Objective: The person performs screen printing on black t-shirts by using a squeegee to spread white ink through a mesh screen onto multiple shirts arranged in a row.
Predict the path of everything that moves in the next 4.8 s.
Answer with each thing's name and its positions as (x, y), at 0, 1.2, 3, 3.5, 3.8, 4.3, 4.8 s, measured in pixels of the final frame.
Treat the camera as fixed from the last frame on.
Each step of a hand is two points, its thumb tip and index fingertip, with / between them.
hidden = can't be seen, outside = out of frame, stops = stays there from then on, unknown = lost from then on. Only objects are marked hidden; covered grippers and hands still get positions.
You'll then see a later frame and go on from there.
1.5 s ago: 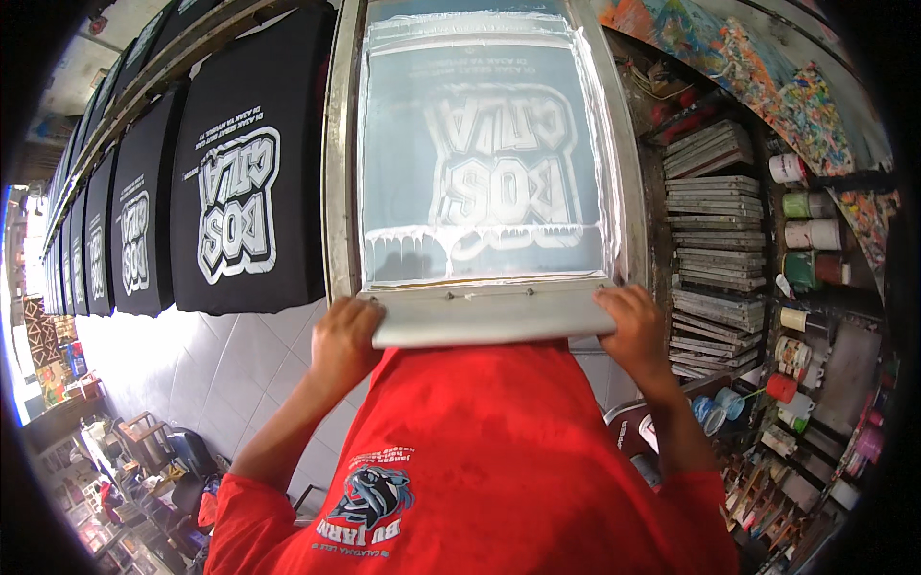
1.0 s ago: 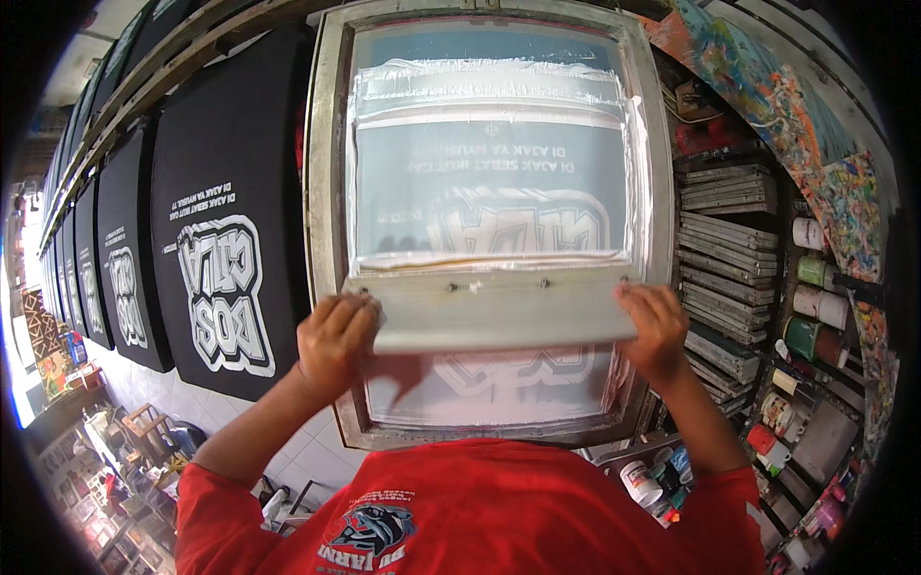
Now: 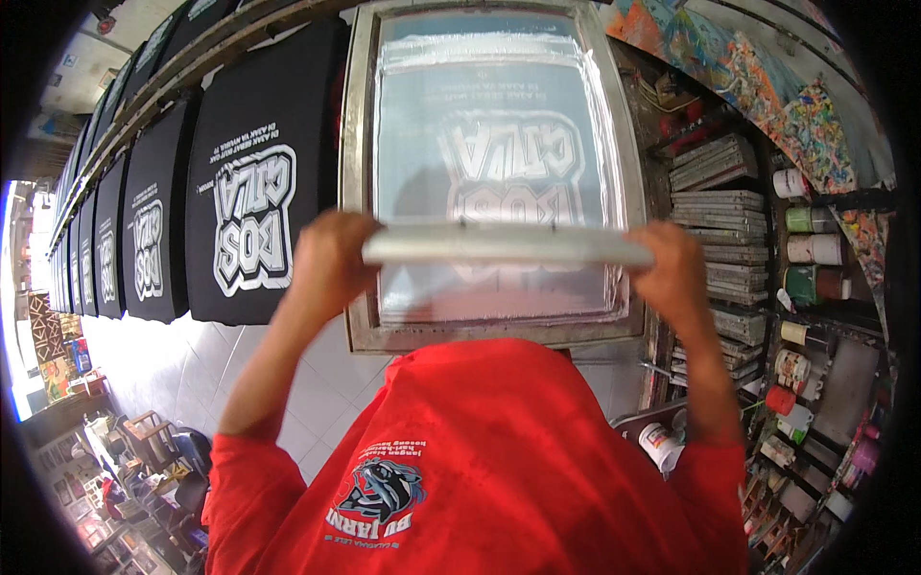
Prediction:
wide metal squeegee: (504, 244) (499, 220) (504, 338) (501, 324) (502, 325) (443, 373) (327, 461)
metal-framed mesh printing screen: (492, 170) (492, 170) (492, 170) (493, 165) (491, 163) (423, 192) (219, 362)
left hand: (371, 252)/(377, 227) (392, 233)/(396, 219) (417, 361)/(398, 334) (367, 298)/(358, 298) (360, 291)/(356, 294) (276, 348)/(278, 342) (262, 500)/(268, 496)
right hand: (630, 258)/(630, 232) (613, 235)/(599, 205) (589, 353)/(605, 327) (651, 285)/(645, 282) (660, 275)/(650, 277) (617, 309)/(611, 309) (346, 388)/(365, 377)

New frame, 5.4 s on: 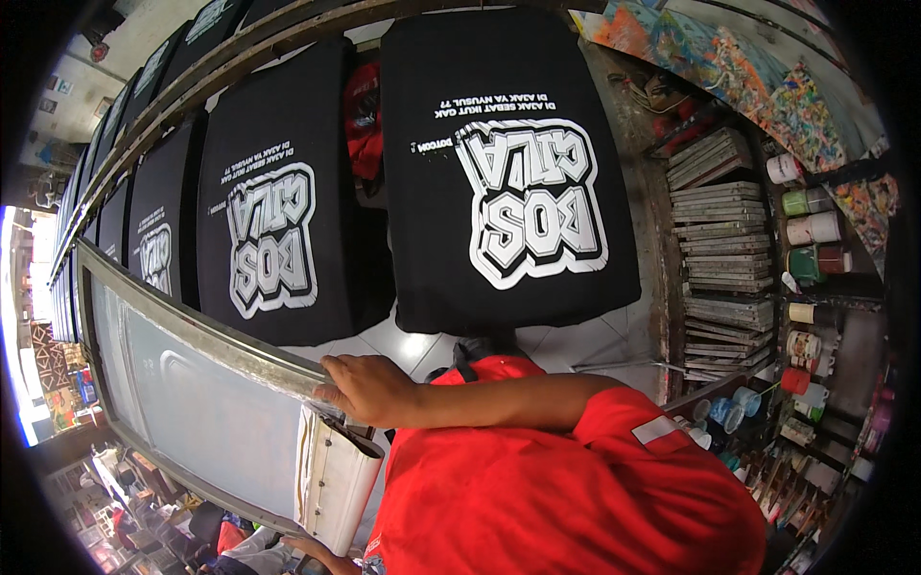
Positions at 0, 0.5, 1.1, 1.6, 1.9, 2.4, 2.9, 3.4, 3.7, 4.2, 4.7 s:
wide metal squeegee: (338, 482) (273, 430) (240, 382) (278, 370) (289, 359) (282, 347) (291, 341) (298, 337) (292, 341) (279, 346) (268, 328)
metal-framed mesh printing screen: (209, 395) (170, 319) (197, 244) (266, 225) (281, 217) (281, 209) (295, 202) (303, 197) (297, 203) (304, 204) (311, 202)
left hand: (287, 518)/(291, 520) (218, 464)/(215, 467) (156, 372)/(174, 360) (185, 334)/(211, 346) (192, 324)/(217, 332) (189, 316)/(213, 327) (197, 308)/(221, 323) (206, 304)/(225, 319) (200, 323)/(221, 323) (203, 330)/(219, 325) (209, 335)/(222, 329)
right hand: (318, 392)/(328, 366) (257, 335)/(270, 315) (292, 332)/(302, 322) (393, 338)/(401, 338) (420, 323)/(428, 331) (407, 308)/(419, 307) (419, 300)/(428, 304) (424, 292)/(432, 293) (411, 311)/(429, 301) (348, 378)/(337, 353) (330, 347)/(322, 319)

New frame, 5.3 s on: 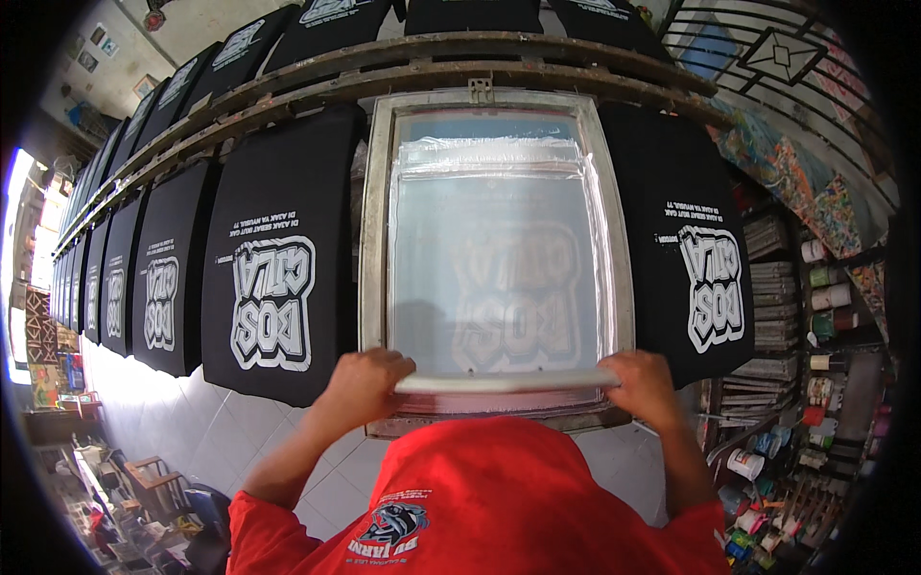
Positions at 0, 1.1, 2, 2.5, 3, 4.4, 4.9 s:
wide metal squeegee: (504, 382) (507, 259) (500, 170) (498, 188) (505, 412) (506, 365) (503, 385)
left hand: (402, 389)/(405, 368) (420, 277)/(416, 259) (410, 183)/(406, 168) (419, 203)/(417, 191) (411, 419)/(418, 403) (405, 379)/(412, 364) (413, 395)/(418, 381)
right hand: (606, 380)/(604, 364) (600, 265)/(594, 246) (585, 183)/(587, 165) (590, 195)/(580, 181) (606, 407)/(596, 391) (606, 371)/(598, 354) (597, 385)/(588, 367)

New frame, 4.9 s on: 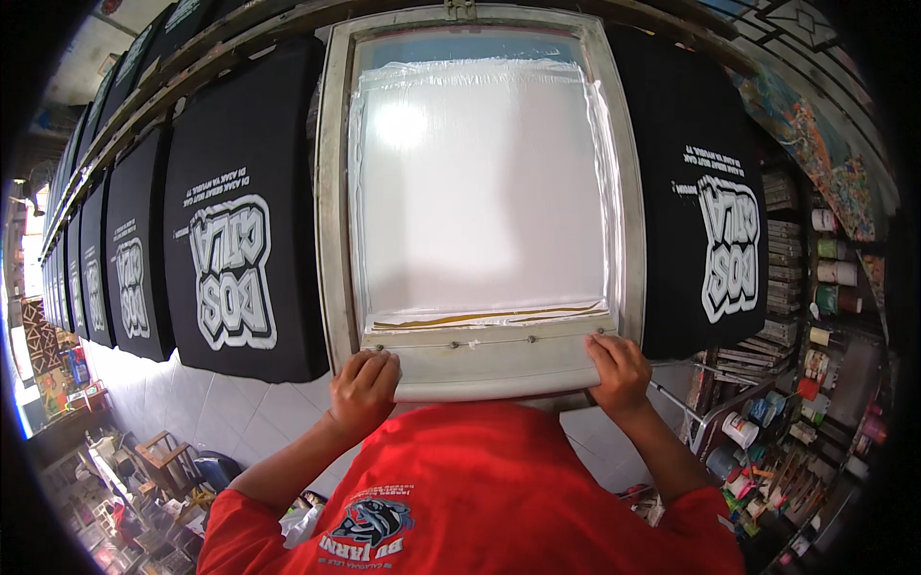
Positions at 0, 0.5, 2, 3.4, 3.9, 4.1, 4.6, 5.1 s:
wide metal squeegee: (492, 359) (485, 170) (493, 403) (487, 74) (493, 389) stops
left hand: (389, 371)/(393, 357) (376, 191)/(378, 175) (387, 413)/(391, 398) (357, 107)/(357, 76) (382, 405)/(389, 388) (402, 411)/(402, 395) (413, 415)/(403, 392) (384, 402)/(362, 376)
right hand: (599, 358)/(591, 338) (599, 189)/(584, 154) (603, 398)/(596, 382) (606, 98)/(612, 81) (608, 388)/(599, 370) (595, 393)/(590, 378) (580, 399)/(588, 380) (609, 386)/(631, 361)

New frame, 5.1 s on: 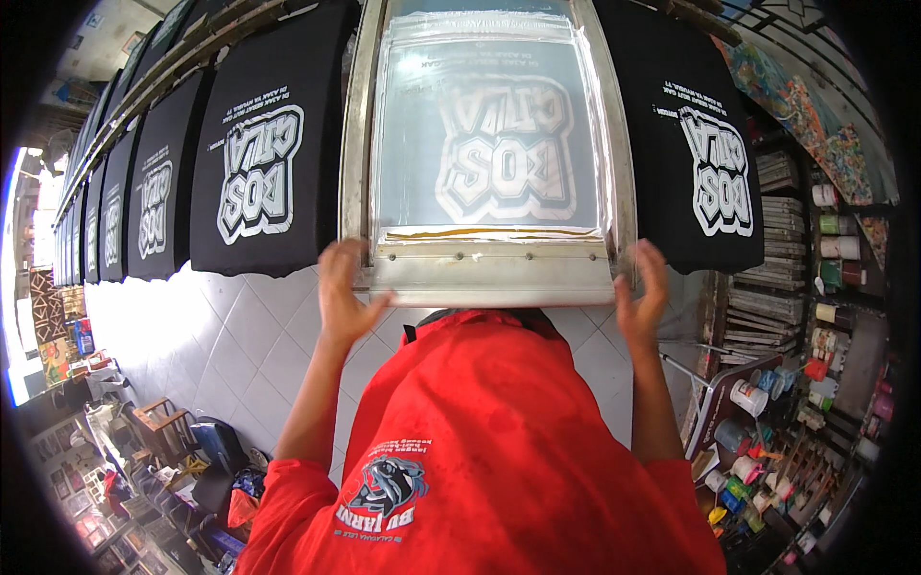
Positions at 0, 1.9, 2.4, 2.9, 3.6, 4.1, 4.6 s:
wide metal squeegee: (494, 270) (240, 325) (233, 332) (238, 343) (243, 353) (252, 327) (262, 303)
metal-framed mesh printing screen: (486, 132) (208, 188) (204, 203) (186, 225) (178, 242) (207, 203) (243, 166)
left hand: (385, 280)/(367, 250) (155, 320)/(168, 318) (162, 330)/(174, 328) (179, 358)/(185, 360) (196, 373)/(196, 374) (177, 346)/(185, 344) (171, 291)/(186, 286)
right hand: (608, 275)/(628, 251) (279, 252)/(295, 265) (259, 263)/(277, 259) (254, 253)/(276, 251) (249, 257)/(270, 261) (283, 238)/(299, 242) (325, 244)/(334, 262)

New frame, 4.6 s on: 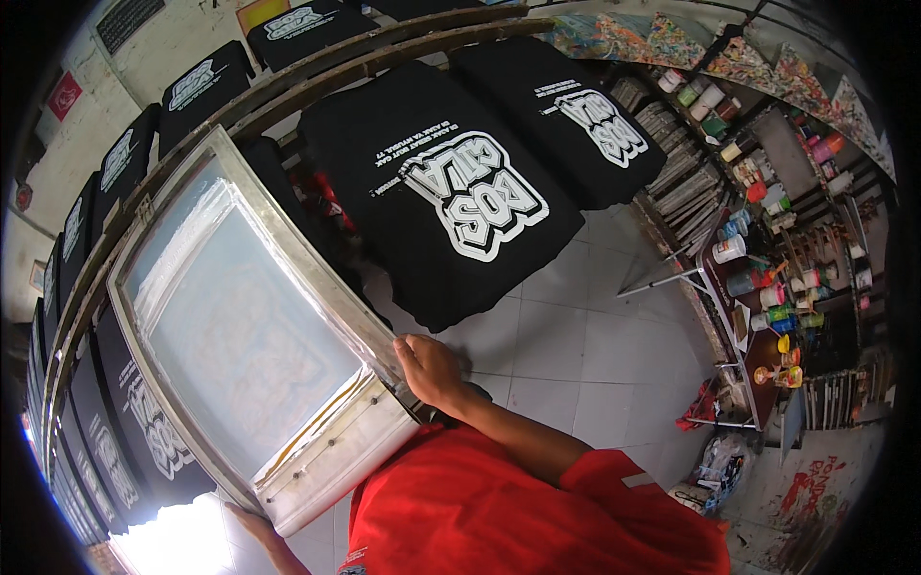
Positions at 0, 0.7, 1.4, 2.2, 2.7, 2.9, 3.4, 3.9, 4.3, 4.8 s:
wide metal squeegee: (337, 454) (354, 430) (329, 424) (332, 423) (340, 432) (343, 435) (332, 451) (339, 448) (350, 443) (333, 454)
metal-framed mesh printing screen: (247, 328) (270, 316) (250, 321) (256, 323) (262, 331) (264, 329) (254, 338) (259, 333) (265, 334) (248, 326)
left hand: (223, 501)/(231, 492) (231, 461)/(256, 462) (217, 457)/(240, 457) (218, 451)/(240, 450) (223, 458)/(249, 456) (225, 458)/(251, 457) (215, 477)/(231, 470) (217, 488)/(229, 482) (228, 495)/(243, 487) (207, 482)/(226, 472)
right hand: (396, 339)/(406, 356) (455, 313)/(460, 332) (421, 306)/(431, 327) (434, 299)/(436, 320) (455, 301)/(457, 328) (454, 305)/(460, 327) (411, 331)/(419, 349) (406, 320)/(414, 344) (418, 316)/(425, 332) (448, 323)/(452, 347)

